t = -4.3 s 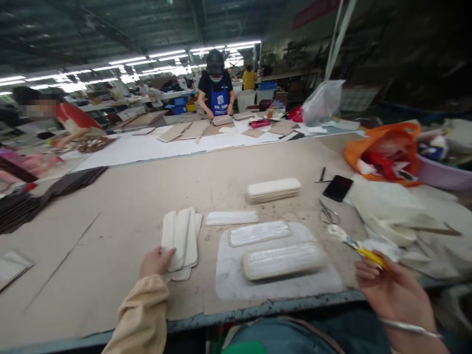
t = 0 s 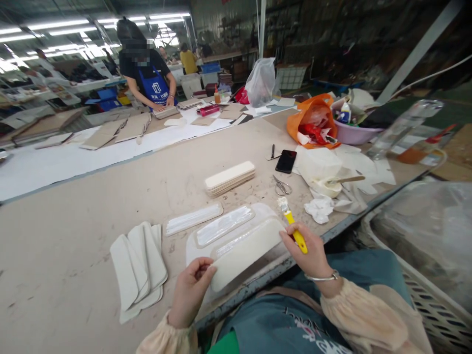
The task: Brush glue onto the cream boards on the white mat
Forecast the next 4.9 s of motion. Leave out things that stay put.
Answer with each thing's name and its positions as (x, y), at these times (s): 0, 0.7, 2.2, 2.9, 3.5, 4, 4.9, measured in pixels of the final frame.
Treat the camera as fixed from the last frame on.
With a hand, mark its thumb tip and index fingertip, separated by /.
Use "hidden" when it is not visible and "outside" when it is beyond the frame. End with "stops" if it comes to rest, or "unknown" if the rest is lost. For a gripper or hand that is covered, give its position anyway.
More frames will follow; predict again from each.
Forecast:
yellow-handled glue brush: (292, 224) (286, 219) (287, 214) (298, 209) (307, 201) (303, 195) (305, 191)
thin off-white rounded strip: (247, 253) (248, 243) (247, 242) (252, 238) (258, 234) (250, 233) (257, 233)
cream rounded board: (235, 245) (235, 245) (235, 245) (251, 240) (258, 236) (250, 235) (256, 234)
left hand: (216, 266)/(212, 263) (218, 251)/(213, 249) (220, 257)/(210, 256) (220, 247)/(215, 243) (220, 244)/(214, 240) (216, 245)/(218, 245) (223, 252)/(220, 248)
right hand: (281, 235)/(289, 236) (280, 229)/(283, 231) (279, 228)/(283, 223) (288, 224)/(296, 220) (294, 213)/(305, 208) (290, 204)/(302, 201) (293, 200)/(303, 198)

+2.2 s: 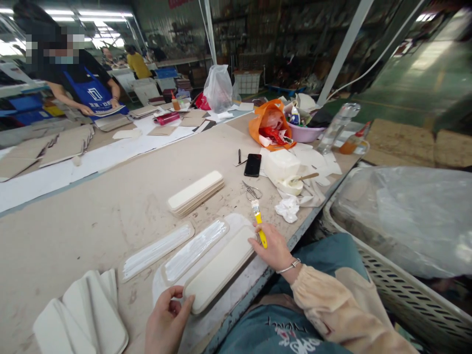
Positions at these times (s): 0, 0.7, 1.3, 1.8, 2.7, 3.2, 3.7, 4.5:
yellow-handled glue brush: (259, 223) (268, 218) (273, 211) (268, 207) (269, 203) (230, 164) (219, 164) (219, 165)
thin off-white rounded strip: (221, 268) (223, 266) (226, 267) (218, 266) (223, 267) (193, 194) (193, 188) (197, 187)
cream rounded board: (222, 270) (224, 268) (227, 268) (219, 267) (224, 268) (194, 196) (193, 190) (197, 189)
left hand: (194, 294)/(183, 294) (189, 286)/(184, 280) (185, 286)/(180, 280) (184, 285)/(187, 283) (192, 296)/(189, 288) (170, 209)/(167, 211) (172, 198)/(167, 198) (184, 208)/(174, 195)
right hand: (254, 240)/(256, 235) (261, 235)/(268, 229) (263, 226)/(273, 217) (256, 220)/(268, 213) (259, 215)/(269, 209) (224, 172)/(227, 171) (216, 171)/(215, 168) (215, 182)/(217, 174)

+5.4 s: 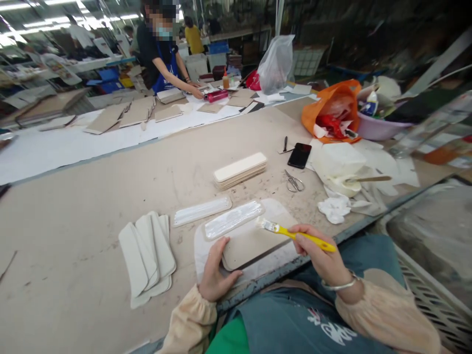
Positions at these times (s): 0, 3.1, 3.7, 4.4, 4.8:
yellow-handled glue brush: (295, 235) (321, 241) (261, 248) (277, 233) (306, 220)
left hand: (239, 270)/(226, 240) (176, 210)/(173, 210) (238, 267)/(225, 238) (236, 264)/(222, 236) (236, 263)/(223, 236)
right hand: (298, 237)/(291, 233) (328, 246)/(317, 243) (263, 244)/(260, 250) (278, 230)/(277, 236) (309, 216)/(306, 221)

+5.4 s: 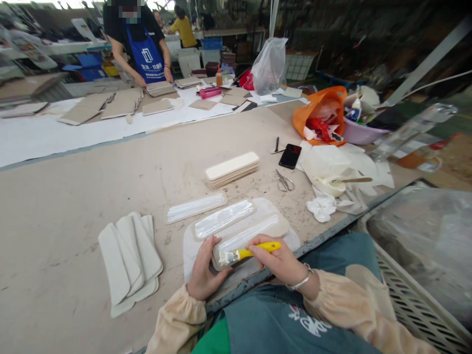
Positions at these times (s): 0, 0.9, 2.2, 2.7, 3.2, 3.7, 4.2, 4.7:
yellow-handled glue brush: (249, 253) (295, 229) hidden (340, 226) (320, 220) (324, 231) (311, 214) (301, 216)
thin off-white rounded strip: (114, 264) (114, 264) (103, 264) (109, 262) (168, 268) (273, 280) (265, 260) (257, 240)
left hand: (228, 267)/(214, 238) (227, 264)/(215, 237) (122, 271)/(121, 272) (110, 277)/(113, 281) unknown
right hand: (250, 248)/(250, 255) (295, 227)/(294, 231) unknown

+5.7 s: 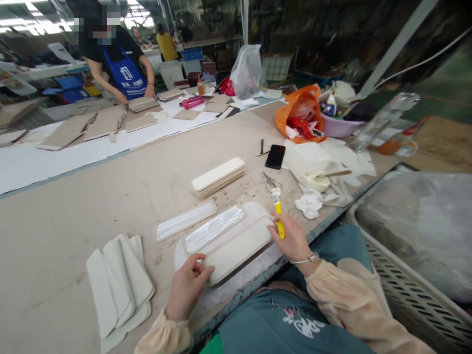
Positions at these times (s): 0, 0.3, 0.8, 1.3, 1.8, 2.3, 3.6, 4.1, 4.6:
yellow-handled glue brush: (278, 212) (249, 241) (279, 216) (278, 218) (281, 194) (275, 171) (247, 152) (278, 184) (244, 253)
thin off-white rounded strip: (239, 250) (237, 252) (237, 249) (236, 249) (241, 232) (234, 218) (216, 173) stops
cream rounded board: (240, 253) (240, 253) (240, 253) (238, 251) (242, 235) (234, 220) (217, 173) hidden hidden
left hand: (212, 265)/(207, 260) (213, 265)/(205, 259) (213, 265)/(205, 259) (213, 266)/(206, 259) (208, 249)/(210, 235) (210, 240)/(216, 237) (194, 177)/(193, 178) (209, 256)/(198, 228) (219, 282)/(202, 252)
right hand: (272, 227)/(273, 224) (249, 258)/(249, 255) (271, 232)/(273, 229) (273, 231)/(275, 230) (270, 212)/(283, 202) (263, 181)/(277, 174) (241, 158)/(242, 156) (275, 191)/(272, 189) (246, 250)/(243, 254)

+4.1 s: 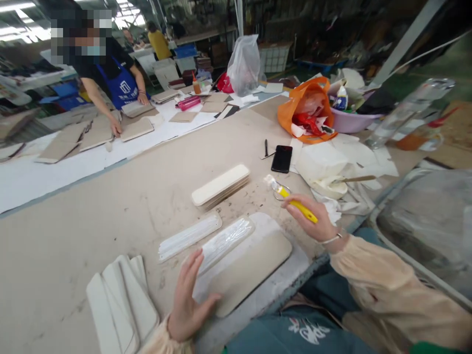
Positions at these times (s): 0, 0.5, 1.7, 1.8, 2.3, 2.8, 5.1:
yellow-handled glue brush: (291, 199) (257, 287) (299, 242) (307, 242) (244, 298) (285, 269) (331, 246)
thin off-white rounded strip: (103, 315) (103, 315) (103, 315) (103, 315) (103, 315) (103, 315) (220, 350)
left hand: (217, 286)/(202, 253) (229, 312)/(209, 280) (227, 305)/(206, 280) (226, 305)/(206, 280) (227, 308)/(207, 281) (227, 305)/(208, 279) (201, 345)/(205, 322)
right hand: (288, 207)/(284, 203) (260, 286)/(255, 287) (299, 239)/(296, 244) (304, 240)/(302, 245) (243, 296)/(244, 301) (284, 269)/(284, 272) (332, 265)/(328, 255)

